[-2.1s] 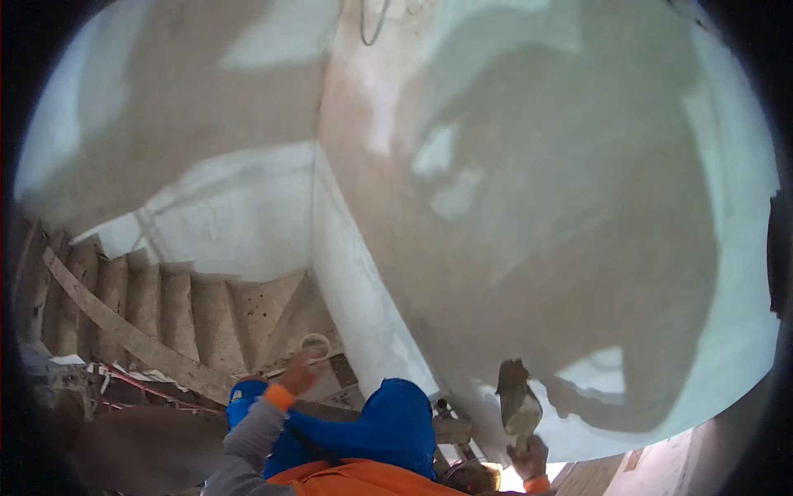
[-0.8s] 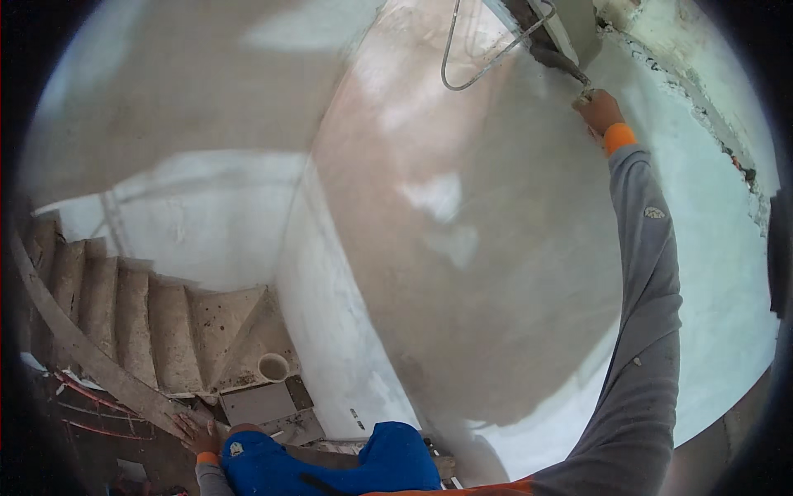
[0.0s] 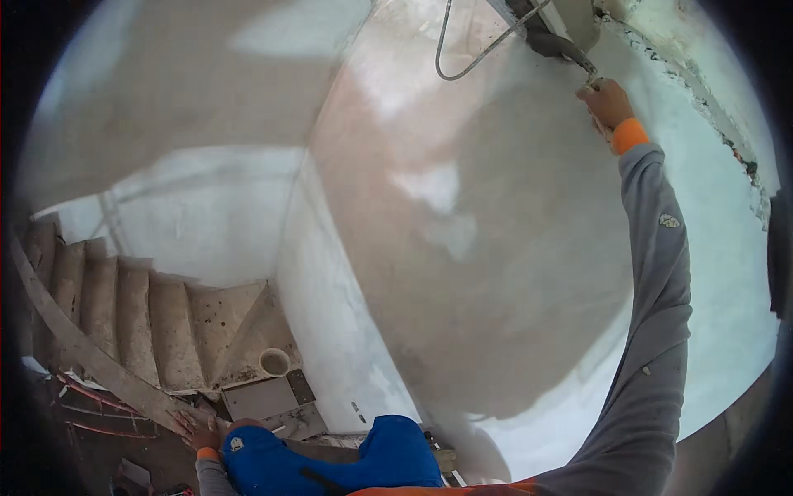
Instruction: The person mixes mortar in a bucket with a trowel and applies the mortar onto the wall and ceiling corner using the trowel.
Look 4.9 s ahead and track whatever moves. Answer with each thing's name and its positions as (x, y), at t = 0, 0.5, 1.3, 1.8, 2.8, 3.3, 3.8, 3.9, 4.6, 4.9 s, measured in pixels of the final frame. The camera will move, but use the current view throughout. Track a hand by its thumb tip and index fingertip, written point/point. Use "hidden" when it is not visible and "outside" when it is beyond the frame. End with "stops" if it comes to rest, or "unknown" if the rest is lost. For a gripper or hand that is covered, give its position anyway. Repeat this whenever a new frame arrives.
pointed steel trowel: (574, 53) (587, 72) (557, 50) (565, 48) (579, 52) (565, 62) (590, 72) (592, 75) (560, 52) (559, 58)
right hand: (580, 87)/(590, 98) (586, 114)/(592, 114) (566, 79)/(576, 83) (572, 80)/(580, 89) (588, 91)/(593, 88) (571, 95)/(579, 96) (598, 113)/(607, 111) (596, 114)/(604, 110) (567, 81)/(573, 81) (563, 89)/(572, 89)

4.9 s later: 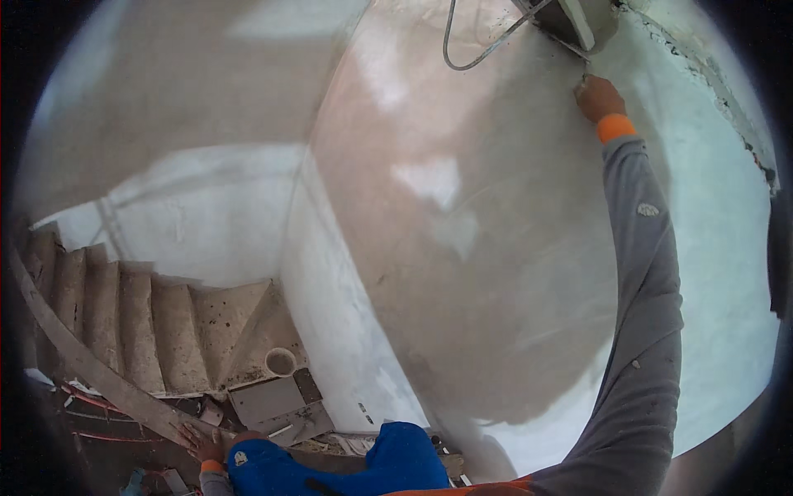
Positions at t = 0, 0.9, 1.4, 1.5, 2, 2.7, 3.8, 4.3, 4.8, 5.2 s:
pointed steel trowel: (572, 48) (578, 49) (602, 49) (606, 56) (577, 43) (610, 56) (584, 60) (612, 62) (571, 43) (608, 49)
right hand: (577, 82)/(586, 83) (587, 84)/(597, 87) (609, 87)/(615, 83) (606, 94)/(613, 88) (590, 78)/(598, 81) (623, 96)/(626, 94) (595, 99)/(601, 95) (613, 101)/(620, 96) (586, 75)/(593, 76) (615, 91)/(619, 87)

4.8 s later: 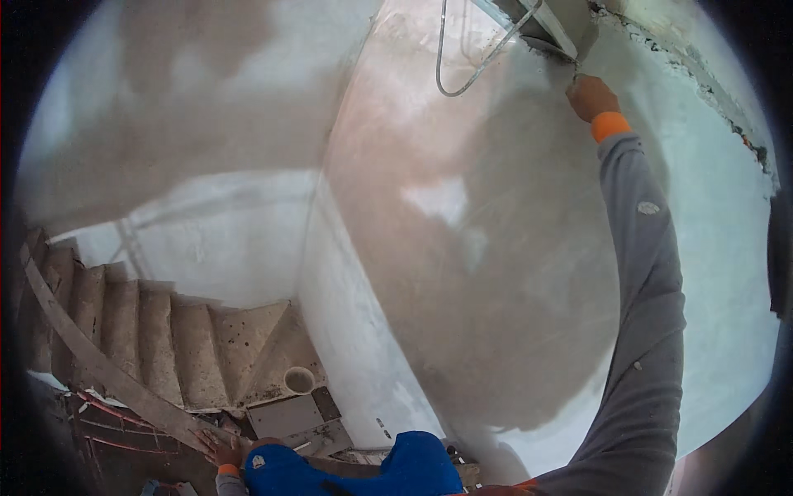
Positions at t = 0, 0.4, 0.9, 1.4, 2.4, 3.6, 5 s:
pointed steel trowel: (560, 56) (593, 58) (561, 51) (626, 106) (566, 59) (570, 57) outside
right hand: (576, 85)/(584, 85) (603, 98)/(608, 94) (574, 79)/(582, 80) (631, 171)/(636, 170) (570, 79)/(580, 83) (582, 87)/(593, 91) outside

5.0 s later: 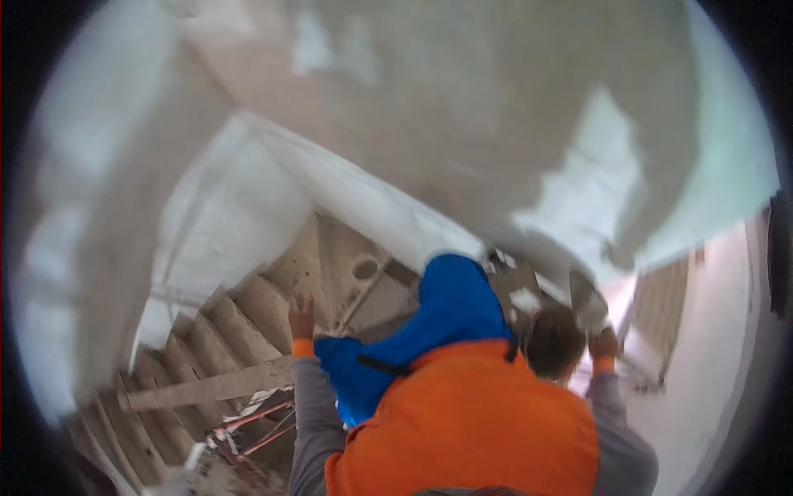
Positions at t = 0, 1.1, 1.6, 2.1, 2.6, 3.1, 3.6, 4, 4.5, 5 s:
pointed steel trowel: (589, 301) (594, 296) (613, 260) (552, 138) (328, 218) (325, 312) (313, 319) (322, 303) (358, 66) outside
dark mortar bucket with wire handle: (554, 342) (542, 319) (560, 321) (440, 281) (312, 315) (311, 332) (318, 330) (305, 320) (352, 257) (368, 276)
left hand: (323, 285)/(313, 279) (409, 276)/(397, 261) (403, 278)/(394, 266) (383, 266)/(404, 261) (265, 335)/(267, 335) (276, 355)/(277, 362) (288, 352)/(284, 352) (270, 345)/(269, 342) (323, 276)/(321, 280) (346, 278)/(341, 282)
right hand: (593, 340)/(601, 342) (573, 319)/(574, 322) (595, 300)/(598, 305) (515, 236)/(522, 220) (338, 268)/(344, 256) (366, 311)/(371, 292) (352, 327)/(357, 313) (362, 325)/(369, 314) (422, 124)/(426, 96) outside

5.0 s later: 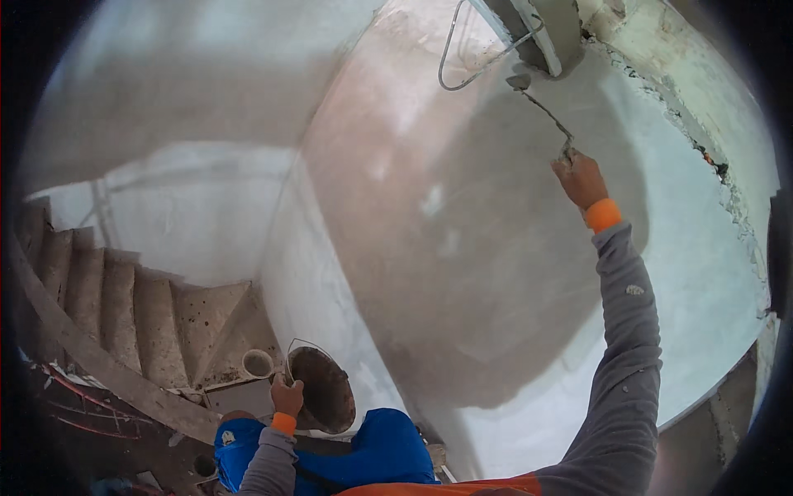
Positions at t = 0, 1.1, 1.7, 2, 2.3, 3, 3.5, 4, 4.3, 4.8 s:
pointed steel trowel: (554, 120) (562, 56) (549, 65) (559, 57) (568, 74) (574, 80) (540, 54) (575, 68) (557, 75) (572, 78)
right hand: (558, 158)/(568, 158) (565, 89)/(572, 100) (553, 99)/(561, 102) (558, 89)/(566, 93) (560, 108)/(568, 110) (573, 112)/(579, 113) (547, 76)/(559, 77) (576, 106)/(581, 110) (563, 106)/(572, 104) (568, 115)/(579, 113)

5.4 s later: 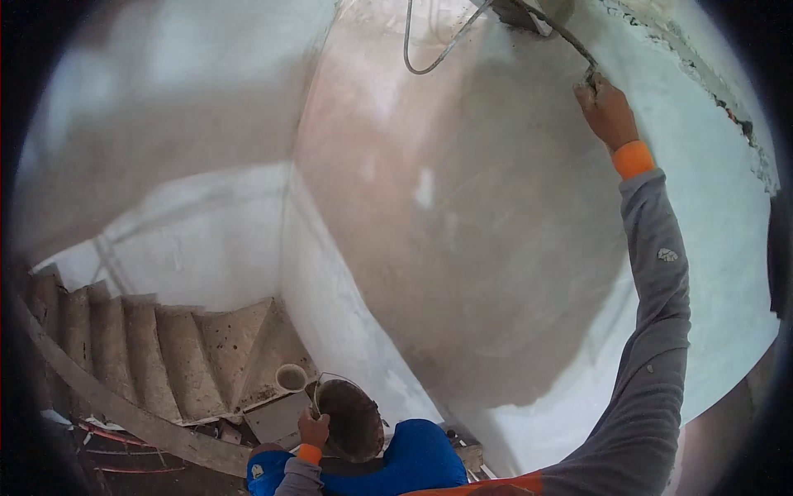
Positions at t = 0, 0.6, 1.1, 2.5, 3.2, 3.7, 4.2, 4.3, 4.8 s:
pointed steel trowel: (572, 41) (561, 17) (538, 21) (554, 37) (607, 56) (421, 402) (385, 399) (382, 394) (349, 415)
left hand: (325, 413)/(315, 409) (327, 413)/(317, 412) (327, 412)/(317, 413) (329, 410)/(319, 410) (329, 411)/(318, 407) (327, 416)/(317, 417) (317, 412)/(308, 405) (315, 409)/(296, 398) (304, 419)/(282, 407)
right hand: (580, 81)/(586, 77) (574, 53)/(583, 52) (549, 47)/(562, 49) (564, 75)/(578, 73) (609, 108)/(622, 104) (457, 429)/(460, 420) (424, 428)/(420, 414) (420, 420)/(420, 407) (380, 404)/(381, 393)

